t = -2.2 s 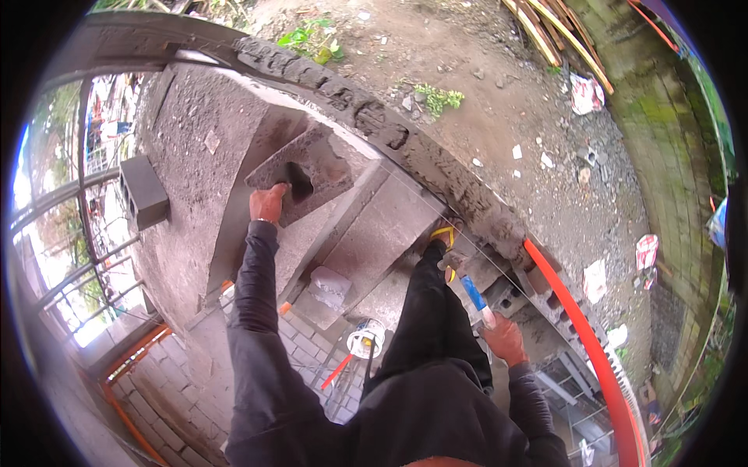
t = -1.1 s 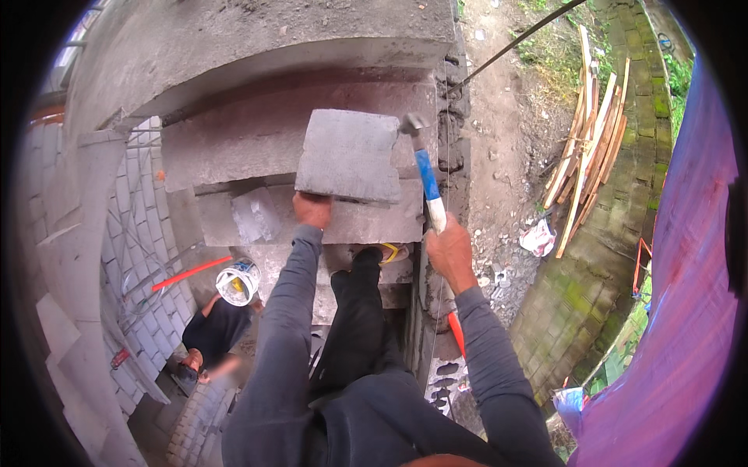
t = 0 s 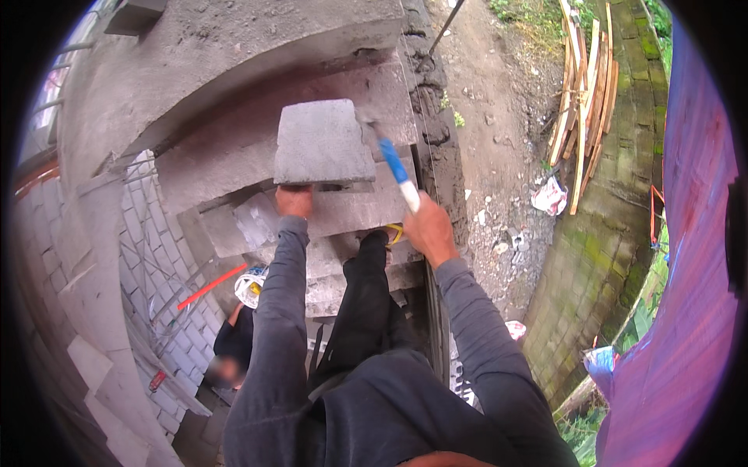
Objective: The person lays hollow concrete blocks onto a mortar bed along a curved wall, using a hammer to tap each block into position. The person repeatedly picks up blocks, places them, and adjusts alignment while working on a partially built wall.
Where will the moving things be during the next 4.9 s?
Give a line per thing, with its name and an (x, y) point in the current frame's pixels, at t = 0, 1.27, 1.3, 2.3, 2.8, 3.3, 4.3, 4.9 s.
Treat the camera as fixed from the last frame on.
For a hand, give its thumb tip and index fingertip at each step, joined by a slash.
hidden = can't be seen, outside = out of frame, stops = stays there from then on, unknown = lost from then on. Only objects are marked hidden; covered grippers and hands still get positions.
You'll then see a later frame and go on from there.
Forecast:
hollow concrete block: (324, 145) (312, 133) (300, 132) (481, 278) (472, 279) (465, 279) stops
hammer with blue and white handle: (397, 170) (374, 123) stops
left hand: (308, 178)/(299, 169) (286, 149)/(270, 149) (279, 153)/(262, 153) (477, 276)/(468, 261) (464, 274)/(455, 258) (453, 275)/(445, 259) (455, 280)/(452, 261) (453, 279)/(454, 261)
right hand: (409, 212)/(415, 203) (335, 155)/(349, 143) (327, 159)/(337, 150) (472, 291)/(471, 298) (467, 294)/(470, 303) (458, 294)/(463, 302) stops

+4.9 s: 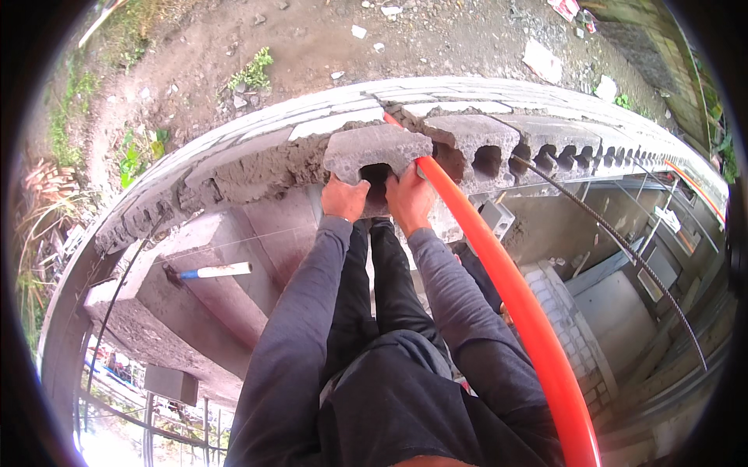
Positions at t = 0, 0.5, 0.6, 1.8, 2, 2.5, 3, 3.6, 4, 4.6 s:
left hand: (364, 182)/(346, 169) (364, 181)/(344, 169) (364, 181)/(344, 169) (370, 172)/(345, 163) (371, 176)/(349, 166) (372, 179)/(349, 172) (371, 179)/(347, 170) (371, 176)/(350, 165) (370, 173)/(354, 162) (367, 164)/(364, 160)
right hand: (390, 178)/(413, 160) (390, 180)/(413, 167) (390, 181)/(412, 170) (396, 179)/(418, 175) (400, 181)/(420, 175) (402, 182)/(424, 171) (399, 186)/(422, 171) (399, 181)/(422, 173) (399, 179)/(421, 176) (408, 168)/(404, 160)

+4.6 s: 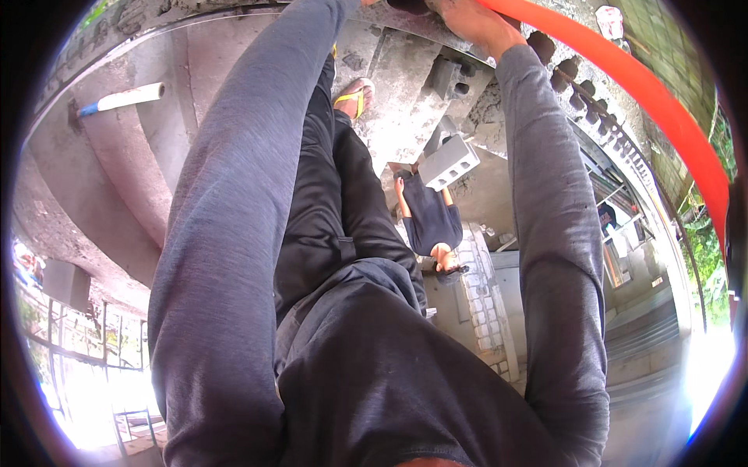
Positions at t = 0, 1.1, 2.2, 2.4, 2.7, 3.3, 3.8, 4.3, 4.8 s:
hollow concrete block: (407, 7) (401, 7) (398, 13) (393, 14) (398, 10) outside outside outside outside
left hand: outside outside outside outside outside (264, 41)/(270, 35) (361, 41)/(362, 37) (354, 9)/outside (352, 17)/(358, 1)
right hand: (438, 12)/(433, 7) (432, 13)/(431, 8) (430, 10)/(431, 8) (428, 9)/(432, 7) (424, 5)/(434, 8) (449, 2)/(453, 9) outside/(455, 5) outside/(445, 0) (432, 2)/(450, 21)

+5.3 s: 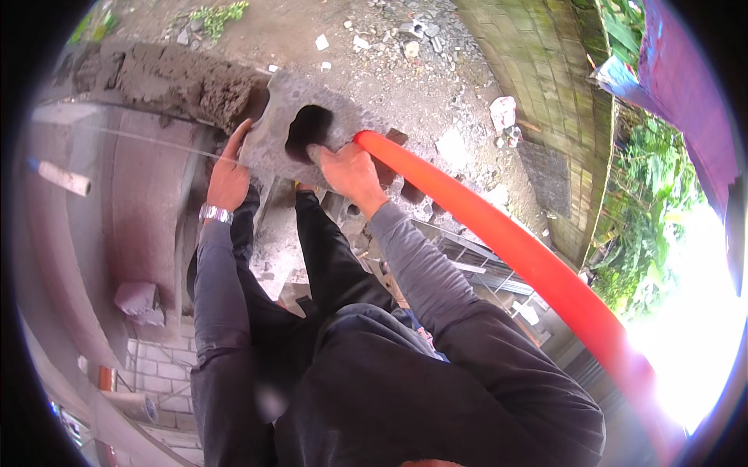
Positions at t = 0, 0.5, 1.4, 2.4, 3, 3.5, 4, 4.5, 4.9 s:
hammer with blue and white handle: (54, 174) (54, 174) (54, 174) (54, 174) (48, 176) outside (511, 53) (470, 100) (499, 71)
left hand: (241, 160)/(249, 120) (231, 165)/(228, 148) (245, 171)/(240, 136) (217, 152)/(210, 156) (72, 168)/(74, 168) (264, 98)/(238, 99) (309, 132)/(265, 105) (280, 122)/(256, 111) (276, 113)/(253, 114)
right hand: (311, 157)/(330, 160) (307, 169)/(341, 159) (311, 163)/(344, 159) (332, 171)/(347, 154) (400, 231)/(397, 219) (404, 17)/outside (471, 95)/(482, 89) (462, 148)/(466, 136) (493, 108)/(506, 99)

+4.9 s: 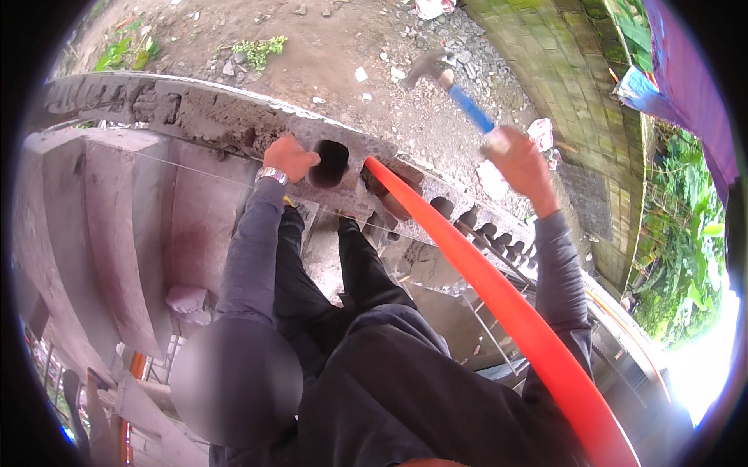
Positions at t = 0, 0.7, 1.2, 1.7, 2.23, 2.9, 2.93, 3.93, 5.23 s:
hollow concrete block: (327, 162) (326, 161) (318, 159) (322, 161) (333, 161) (332, 155) (334, 154) (319, 179) (322, 176)
hammer with blue and white handle: (477, 117) (502, 96) (454, 128) (466, 105) (464, 181) (464, 315) (464, 316) (226, 237) (226, 237)
left hand: (312, 157)/(294, 157) (314, 158)/(296, 158) (308, 157)/(290, 157) (308, 154)/(292, 154) (318, 157)/(300, 153) (323, 148)/(301, 138) (324, 148)/(301, 138) (232, 232)/(211, 222) (345, 196)/(300, 192)
right hand: (484, 145)/(499, 135) (487, 124)/(492, 116) (479, 135)/(477, 121) (458, 128)/(466, 127) (448, 202)/(454, 206) (462, 327)/(468, 325) (463, 330)/(468, 329) (272, 262)/(274, 243) (356, 149)/(350, 123)

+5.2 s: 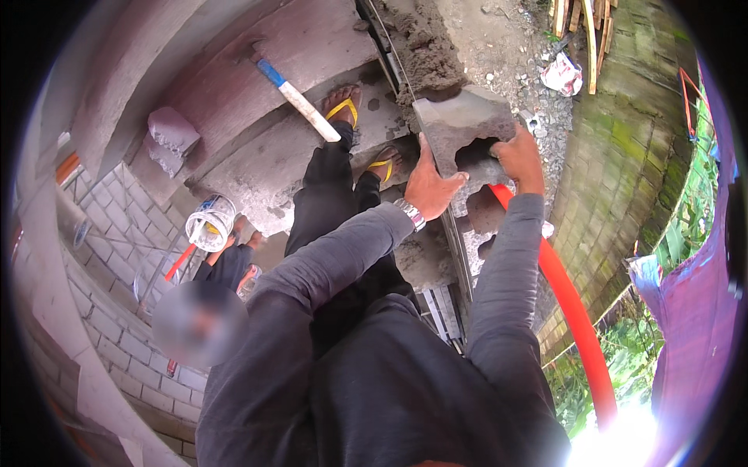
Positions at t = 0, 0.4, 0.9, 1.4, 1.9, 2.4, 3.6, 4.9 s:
left hand: (465, 175)/(421, 130) (446, 173)/(437, 139) (401, 85)/(396, 92) (433, 149)/(426, 149) (405, 165)/(420, 161) (427, 152)/(414, 154) (463, 161)/(434, 108) (459, 161)/(418, 117)
right hand: (499, 148)/(505, 124) (497, 145)/(507, 119) (497, 140)/(507, 117) (506, 142)/(519, 123) (491, 134)/(502, 113) (495, 139)/(501, 112) (494, 137)/(507, 118) (501, 140)/(504, 119)

